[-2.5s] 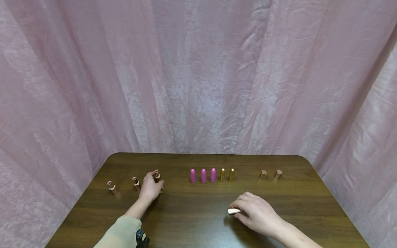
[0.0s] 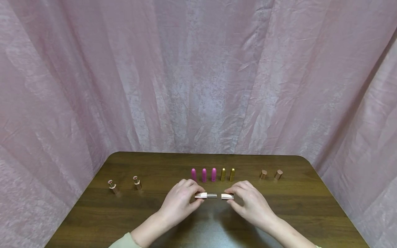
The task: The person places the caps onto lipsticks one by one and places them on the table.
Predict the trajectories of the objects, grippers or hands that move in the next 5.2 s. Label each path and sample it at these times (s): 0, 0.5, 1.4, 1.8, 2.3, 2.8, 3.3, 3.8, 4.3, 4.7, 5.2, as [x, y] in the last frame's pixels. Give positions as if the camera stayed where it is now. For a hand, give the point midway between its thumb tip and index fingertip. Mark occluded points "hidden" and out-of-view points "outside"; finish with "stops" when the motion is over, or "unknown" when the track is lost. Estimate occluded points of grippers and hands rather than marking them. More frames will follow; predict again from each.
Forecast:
rose-gold lipstick base: [206, 196] [210, 197] [210, 198] [210, 199] [210, 200] [198, 196] [178, 180] [182, 176] stops
rose-gold lipstick cap: [228, 196] [225, 198] [222, 199] [222, 199] [221, 199] [207, 195] [183, 176] [182, 169] stops
left hand: [202, 197] [206, 199] [210, 200] [210, 200] [210, 201] [200, 197] [180, 182] [181, 175] [182, 176] [183, 176] [182, 168]

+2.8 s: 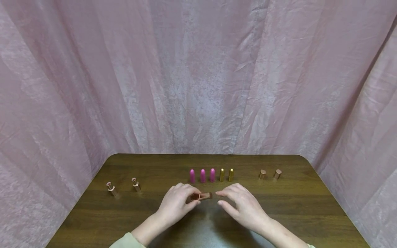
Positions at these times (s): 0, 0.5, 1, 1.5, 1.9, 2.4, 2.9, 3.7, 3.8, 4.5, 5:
rose-gold lipstick base: [197, 197] [177, 181] [180, 177] stops
rose-gold lipstick cap: [206, 196] [182, 177] [180, 170] stops
left hand: [199, 198] [179, 183] [180, 176] [181, 177] [181, 177] [180, 169] [198, 175] [235, 204] [239, 207] [260, 213] [262, 215]
right hand: [215, 198] [218, 199] [218, 203] [221, 203] unknown

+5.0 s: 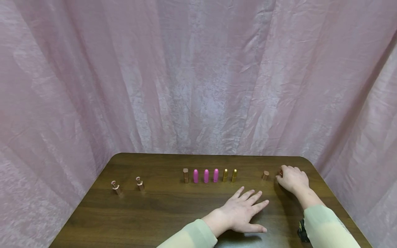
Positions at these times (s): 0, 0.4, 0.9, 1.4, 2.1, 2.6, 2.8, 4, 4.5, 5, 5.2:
rose-gold lipstick base: [140, 183] [140, 183] [140, 183] [140, 183] [140, 183] [140, 183] [140, 183] [139, 184] [155, 185] [169, 189] [174, 191]
rose-gold lipstick cap: [280, 174] [282, 175] [288, 175] [269, 182] [248, 200] [244, 203] [241, 204] [240, 206] [241, 205] stops
right hand: [277, 175] [277, 176] [278, 176] [265, 182] [243, 201] [239, 204] [237, 205] [236, 207] [237, 206] stops

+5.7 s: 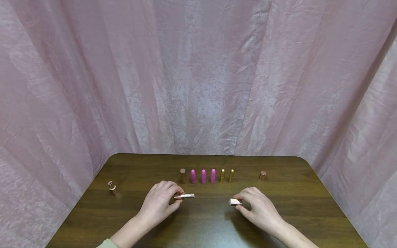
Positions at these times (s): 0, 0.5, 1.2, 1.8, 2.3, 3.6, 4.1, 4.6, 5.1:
rose-gold lipstick base: [184, 196] [198, 197] [208, 201] [209, 203] [208, 205] [170, 184] [170, 179] [174, 180] [173, 180]
rose-gold lipstick cap: [236, 202] [231, 201] [224, 202] [220, 203] [219, 204] [174, 180] [169, 173] [173, 173] [173, 174]
left hand: [180, 197] [194, 196] [204, 200] [207, 202] [209, 206] [172, 186] [169, 177] stops
right hand: [233, 203] [227, 202] [221, 203] [217, 203] [217, 204] [222, 202] [223, 205] [225, 207] [225, 208]

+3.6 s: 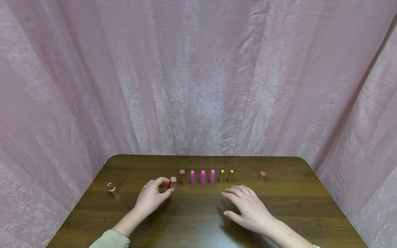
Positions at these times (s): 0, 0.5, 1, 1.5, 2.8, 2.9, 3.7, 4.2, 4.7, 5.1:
rose-gold lipstick cap: [173, 181] [169, 174] [173, 174] stops
left hand: [171, 187] [168, 177] [171, 177] [171, 178] [216, 204] [222, 207] [245, 208] unknown
right hand: [221, 202] [222, 205] [225, 207] [224, 208] [255, 180] [255, 178] [258, 174] [257, 176] [259, 177] [256, 181]

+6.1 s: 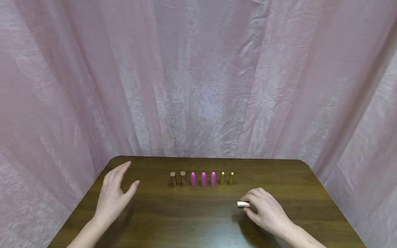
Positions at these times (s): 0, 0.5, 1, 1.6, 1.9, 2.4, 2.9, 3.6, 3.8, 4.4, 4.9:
rose-gold lipstick base: [113, 190] [112, 190] [113, 191] [123, 189] [136, 185] [161, 189] [184, 196] [206, 199] [207, 199] [207, 201] [208, 204]
rose-gold lipstick cap: [244, 204] [244, 206] [243, 207] [244, 206] [244, 204] [243, 202] [235, 198] [225, 199] [224, 200] [220, 201] [219, 202]
left hand: [134, 172] [111, 188] [113, 189] [122, 190] [135, 188] [159, 191] [180, 197] [201, 200] [203, 200] [207, 202] [209, 204]
right hand: [240, 206] [240, 208] [239, 208] [240, 207] [240, 206] [240, 202] [231, 199] [222, 199] [221, 200] [217, 201] [217, 202]

